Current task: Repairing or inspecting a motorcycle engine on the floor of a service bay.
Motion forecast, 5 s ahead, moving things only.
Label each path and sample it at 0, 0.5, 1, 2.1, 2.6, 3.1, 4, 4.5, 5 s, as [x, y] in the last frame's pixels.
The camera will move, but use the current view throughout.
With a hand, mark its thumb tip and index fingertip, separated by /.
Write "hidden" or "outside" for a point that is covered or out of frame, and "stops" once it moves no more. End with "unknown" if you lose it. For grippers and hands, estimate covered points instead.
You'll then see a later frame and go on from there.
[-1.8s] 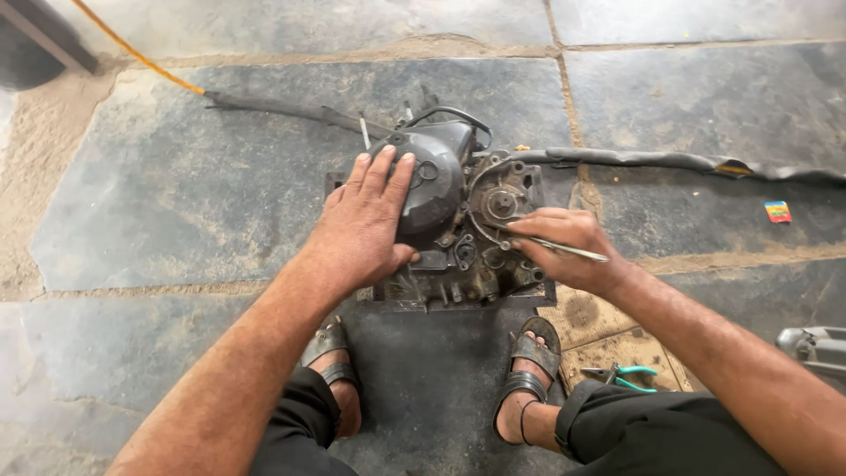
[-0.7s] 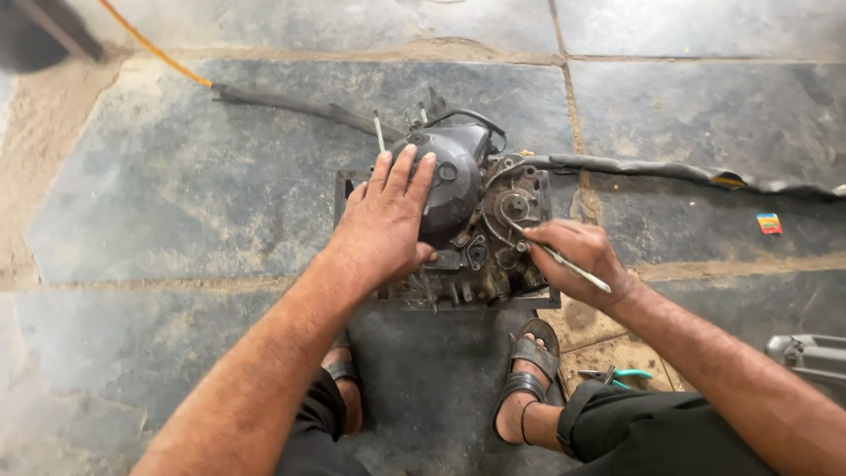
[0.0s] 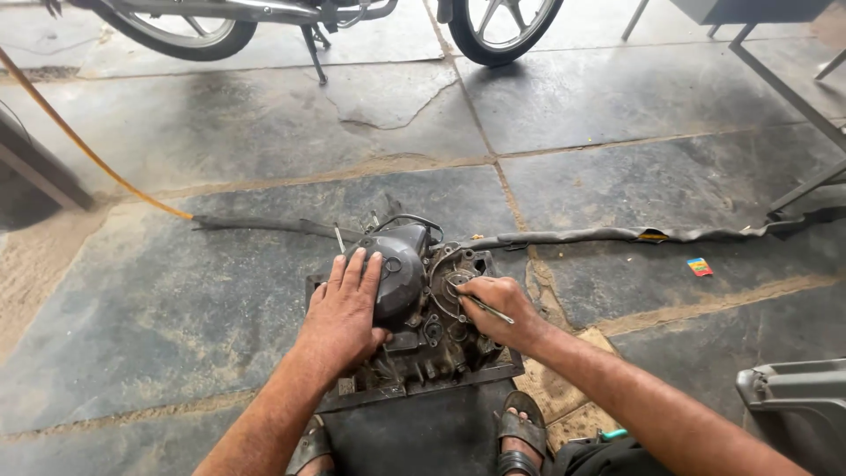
thin metal screwdriver with yellow band: [480, 303] [486, 275] [486, 221] [465, 217] [463, 212] [452, 214] [452, 218] [438, 235] [462, 255]
right hand: [464, 299]/[461, 290] [468, 281]/[463, 269] [468, 225]/[466, 215] [453, 223]/[454, 215] [449, 221]/[449, 214] [439, 227]/[439, 221] [442, 230]/[440, 229] [427, 253]/[427, 250] [447, 264]/[449, 265]

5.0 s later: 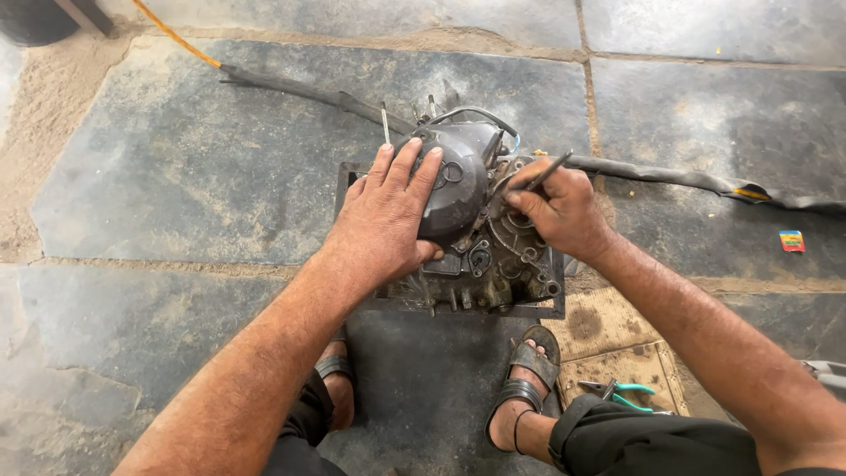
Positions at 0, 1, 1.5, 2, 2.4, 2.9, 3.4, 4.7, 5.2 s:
thin metal screwdriver with yellow band: [535, 181] [516, 169] [533, 213] [558, 244] [548, 275] [553, 264] [567, 215] [558, 268] [560, 264]
right hand: [515, 189]/[516, 190] [502, 187]/[502, 189] [512, 214]/[513, 217] [537, 237]/[540, 236] [532, 264]/[536, 253] [528, 254]/[534, 246] [539, 220]/[537, 220] [539, 254]/[542, 249] [532, 249]/[536, 244]

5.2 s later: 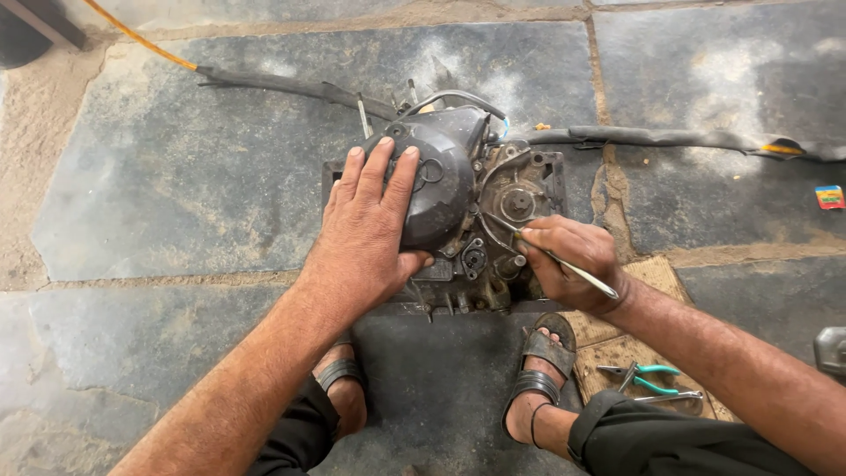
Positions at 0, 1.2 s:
thin metal screwdriver with yellow band: [555, 258] [579, 192]
right hand: [523, 244]/[526, 238] [530, 226]/[549, 232]

